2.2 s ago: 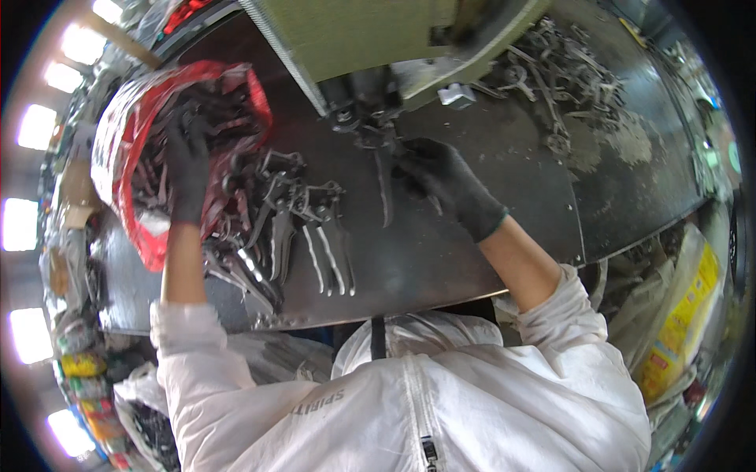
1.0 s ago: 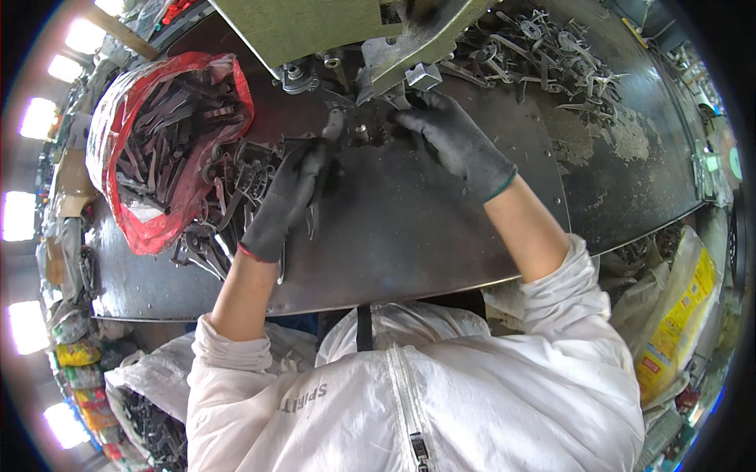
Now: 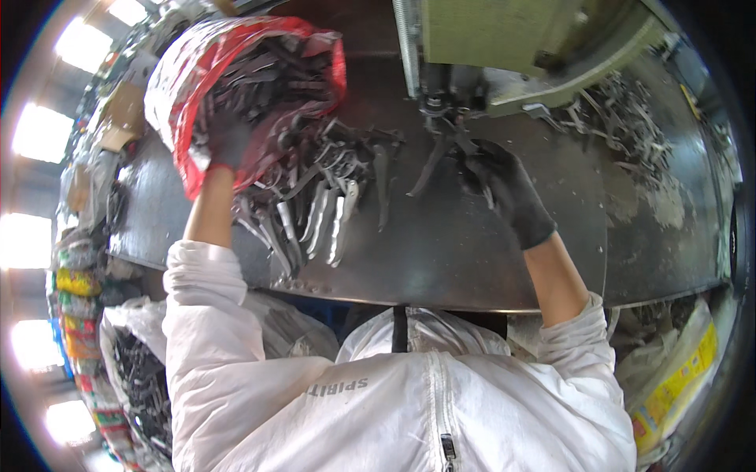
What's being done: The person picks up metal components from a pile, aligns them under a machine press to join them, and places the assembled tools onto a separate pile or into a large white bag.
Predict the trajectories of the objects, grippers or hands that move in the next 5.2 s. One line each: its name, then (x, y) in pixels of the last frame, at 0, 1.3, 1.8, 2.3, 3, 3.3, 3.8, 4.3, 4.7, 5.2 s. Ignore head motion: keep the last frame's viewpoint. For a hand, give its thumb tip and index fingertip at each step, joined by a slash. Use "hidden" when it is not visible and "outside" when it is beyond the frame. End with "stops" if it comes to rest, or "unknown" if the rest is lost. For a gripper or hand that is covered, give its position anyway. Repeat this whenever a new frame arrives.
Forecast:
flat metal plier handle: (435, 156) (388, 206) (388, 206) (388, 206) (388, 206) (388, 206) (388, 206) (388, 206) (388, 206) hidden
metal plier half with jaw: (468, 151) hidden hidden hidden hidden hidden (374, 198) (374, 198) hidden hidden
flat metal plier handle: hidden (421, 168) (434, 152) (427, 160) (442, 150) (444, 148) (444, 157) (453, 168) (442, 156) (401, 219)
metal plier half with jaw: hidden hidden hidden (613, 114) (517, 158) (481, 151) (478, 155) (472, 162) (470, 165) (391, 219)
flat metal plier handle: hidden hidden hidden hidden hidden hidden hidden hidden (409, 165) (429, 154)
metal plier half with jaw: hidden hidden (535, 156) (585, 178) (585, 178) (585, 178) (585, 178) (585, 178) (585, 178) (581, 163)
left hand: (242, 119)/(235, 105) (423, 167)/(419, 169) (435, 146)/(432, 149) (432, 157)/(429, 168) (434, 145)/(432, 142) (448, 139)/(445, 141) (339, 88)/(336, 85) (289, 94)/(292, 81) (426, 168)/(432, 141) (435, 160)/(429, 167)
right hand: (472, 164)/(463, 149) (603, 119)/(592, 101) (526, 159)/(522, 132) (625, 111)/(622, 102) (505, 146)/(501, 132) (475, 144)/(471, 131) (474, 155)/(471, 147) (467, 164)/(463, 158) (463, 165)/(463, 155) (570, 174)/(573, 151)

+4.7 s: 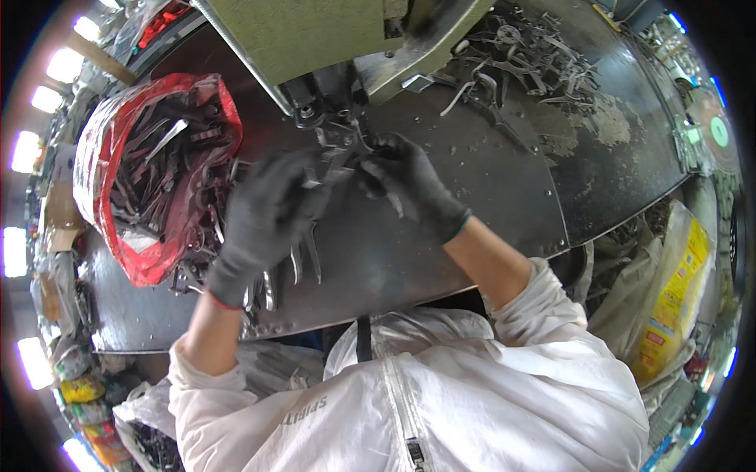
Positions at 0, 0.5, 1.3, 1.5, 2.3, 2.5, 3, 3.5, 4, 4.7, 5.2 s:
flat metal plier handle: (338, 163) (317, 243) (317, 243) (317, 243) (317, 243) (317, 243) (317, 243) (317, 243) hidden hidden hidden
metal plier half with jaw: (373, 159) (311, 244) (311, 244) (311, 244) (311, 244) (311, 244) (311, 244) (311, 244) hidden hidden hidden
flat metal plier handle: (301, 189) (331, 162) (337, 156) (340, 150) (328, 172) (348, 172) (324, 189) hidden hidden hidden hidden
metal plier half with jaw: (503, 125) (494, 113) (373, 143) (368, 138) (360, 148) (371, 150) (356, 169) (356, 169) hidden hidden hidden
flat metal plier handle: hidden hidden hidden hidden hidden hidden hidden (308, 163) (320, 164) (333, 161) (322, 171)
metal plier half with jaw: hidden hidden hidden hidden hidden hidden hidden (433, 105) (425, 119) (363, 145) (355, 142)
left hand: (319, 185)/(314, 156) (337, 167)/(336, 175) (340, 151)/(344, 148) (343, 155)/(342, 149) (157, 202)/(156, 192) (154, 219)/(153, 211) (145, 219)/(141, 207) (289, 186)/(281, 164) (320, 170)/(323, 171) (336, 157)/(333, 155) (168, 207)/(162, 201)
right hand: (366, 161)/(364, 151) (488, 128)/(484, 103) (370, 149)/(365, 131) (372, 148)/(367, 131) (370, 148)/(366, 139) (377, 159)/(374, 151) (370, 130)/(365, 119) (420, 72)/(424, 68) (422, 110)/(423, 95) (363, 149)/(360, 138) (363, 147)/(359, 138)

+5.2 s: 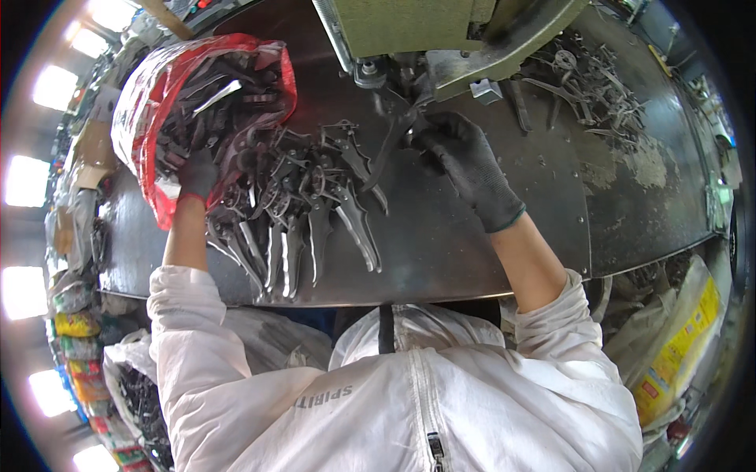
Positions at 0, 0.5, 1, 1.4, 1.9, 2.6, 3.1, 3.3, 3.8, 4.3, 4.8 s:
flat metal plier handle: (387, 149) (407, 153) hidden hidden hidden hidden hidden hidden hidden hidden hidden
metal plier half with jaw: (425, 130) (441, 144) (409, 172) hidden hidden hidden hidden hidden hidden hidden hidden
flat metal plier handle: hidden (292, 126) (403, 143) (374, 150) (406, 139) (402, 148) (414, 159) (397, 158) hidden hidden hidden
metal plier half with jaw: hidden hidden hidden hidden (449, 134) (440, 137) (439, 145) (429, 145) (411, 166) (393, 187) (393, 187)
flat metal plier handle: hidden hidden hidden hidden hidden hidden hidden hidden (464, 150) (408, 137) (415, 138)
metal plier half with jaw: hidden hidden hidden hidden hidden hidden hidden hidden (567, 93) (514, 130) (458, 132)
left hand: (218, 152)/(214, 145) (285, 143)/(283, 123) (403, 165)/(398, 151) (370, 158)/(363, 167) (406, 136)/(407, 137) (279, 79)/(276, 73) (248, 80)/(237, 81) (236, 85)/(229, 81) (432, 166)/(428, 156) (390, 140)/(394, 147) (400, 129)/(404, 132)
right hand: (431, 136)/(429, 127) (434, 148)/(434, 144) (492, 67)/(489, 57) (515, 82)/(521, 74) (460, 133)/(450, 120) (442, 145)/(439, 130) (441, 157)/(439, 142) (434, 153)/(433, 139) (556, 88)/(565, 91) (511, 123)/(503, 106) (453, 133)/(446, 118)

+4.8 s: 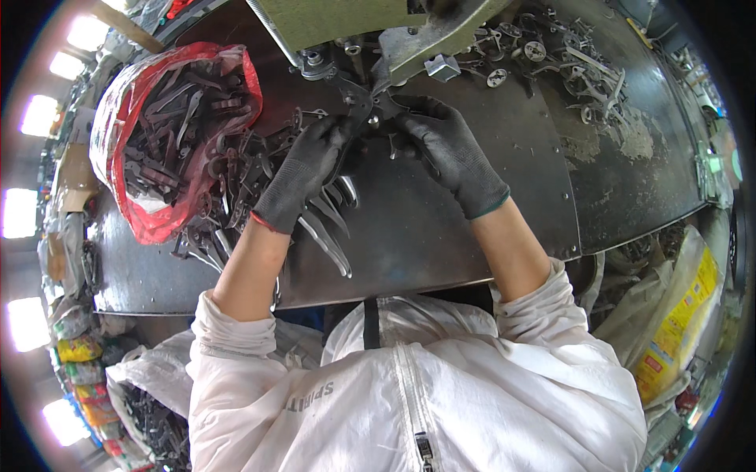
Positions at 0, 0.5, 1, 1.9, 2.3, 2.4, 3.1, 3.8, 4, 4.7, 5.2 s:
flat metal plier handle: (352, 130) (336, 143) (329, 131) (327, 166) (326, 181) (327, 162) (310, 200) (310, 200) (310, 200) hidden hidden
metal plier half with jaw: (399, 116) (377, 126) (372, 119) (382, 118) (382, 118) (382, 118) (382, 118) (382, 118) (382, 118) hidden hidden
flat metal plier handle: hidden hidden hidden (368, 137) (319, 140) (312, 136) (354, 126) (348, 138) (370, 149) hidden hidden
metal plier half with jaw: hidden hidden hidden hidden hidden hidden (382, 116) (339, 113) (361, 111) (321, 180) (321, 180)
flat metal plier handle: hidden hidden hidden hidden hidden hidden hidden hidden hidden (363, 141) (341, 133)
left hand: (344, 123)/(352, 125) (321, 118)/(321, 112) (188, 114)/(178, 111) (367, 158)/(358, 147) (327, 160)/(324, 153) (319, 155)/(316, 150) (356, 124)/(368, 121) (202, 99)/(199, 97) (204, 96)/(199, 93) (341, 160)/(340, 159) (345, 131)/(350, 130)
right hand: (398, 118)/(391, 104) (386, 133)/(381, 120) (378, 130)/(374, 112) (411, 73)/(414, 61) (424, 55)/(417, 42) (426, 55)/(418, 41) (388, 115)/(383, 106) (379, 121)/(375, 118) (387, 134)/(383, 131) (410, 91)/(412, 87) (424, 103)/(415, 89)

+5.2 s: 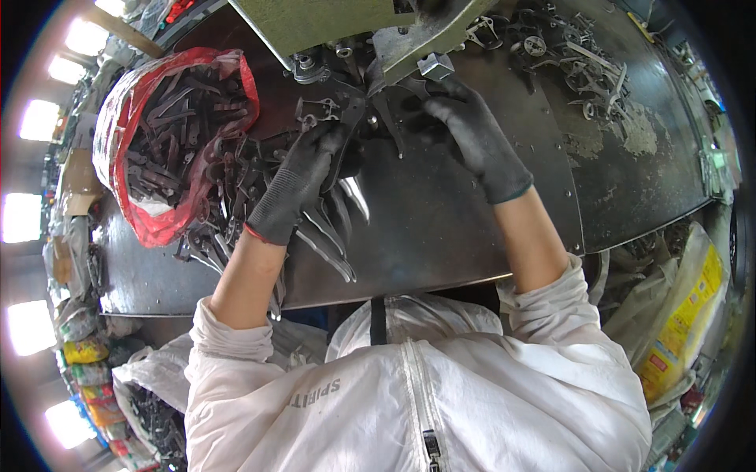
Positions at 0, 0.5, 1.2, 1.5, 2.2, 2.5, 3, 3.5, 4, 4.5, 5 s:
flat metal plier handle: (345, 132) (351, 130) (353, 143) (373, 147) hidden hidden hidden hidden hidden hidden hidden
metal plier half with jaw: (430, 99) (393, 126) (390, 132) (401, 133) (385, 118) (385, 118) (385, 118) hidden hidden hidden hidden
flat metal plier handle: hidden hidden hidden hidden (330, 136) (360, 139) (331, 131) (352, 131) (359, 139) (350, 137) (354, 153)
metal plier half with jaw: hidden hidden hidden hidden hidden hidden (468, 90) (397, 113) (395, 126) (389, 122) (392, 137)
left hand: (349, 130)/(354, 129) (352, 134)/(353, 116) (164, 172)/(171, 153) (192, 149)/(185, 134) (332, 155)/(324, 133) (349, 153)/(356, 124) (337, 130)/(341, 135) (350, 123)/(361, 127) (306, 121)/(304, 113) (170, 155)/(166, 154) (160, 153)/(165, 143)
right hand: (428, 101)/(419, 88) (387, 128)/(381, 117) (388, 135)/(385, 131) (394, 141)/(391, 136) (447, 45)/(456, 36) (467, 38)/(473, 29) (468, 86)/(465, 70) (401, 119)/(395, 107) (391, 132)/(388, 122) (389, 135)/(387, 115) (390, 144)/(390, 129)

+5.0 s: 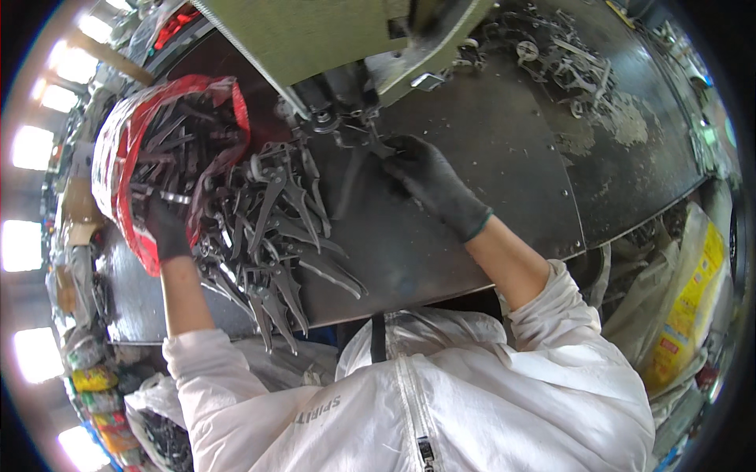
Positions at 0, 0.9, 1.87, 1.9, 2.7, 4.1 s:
metal plier half with jaw: (387, 156) (351, 214) (351, 214) (351, 214) (351, 214) hidden
metal plier half with jaw: hidden (459, 107) (378, 138) (377, 135) (394, 145) (388, 139)
left hand: (160, 184)/(163, 174) (349, 170)/(354, 168) (352, 149)/(356, 140) (351, 149)/(355, 141) (285, 133)/(282, 122) (344, 184)/(335, 171)
right hand: (386, 163)/(385, 148) (444, 89)/(435, 85) (383, 146)/(378, 129) (383, 146)/(377, 128) (390, 148)/(384, 139) (405, 67)/(406, 61)

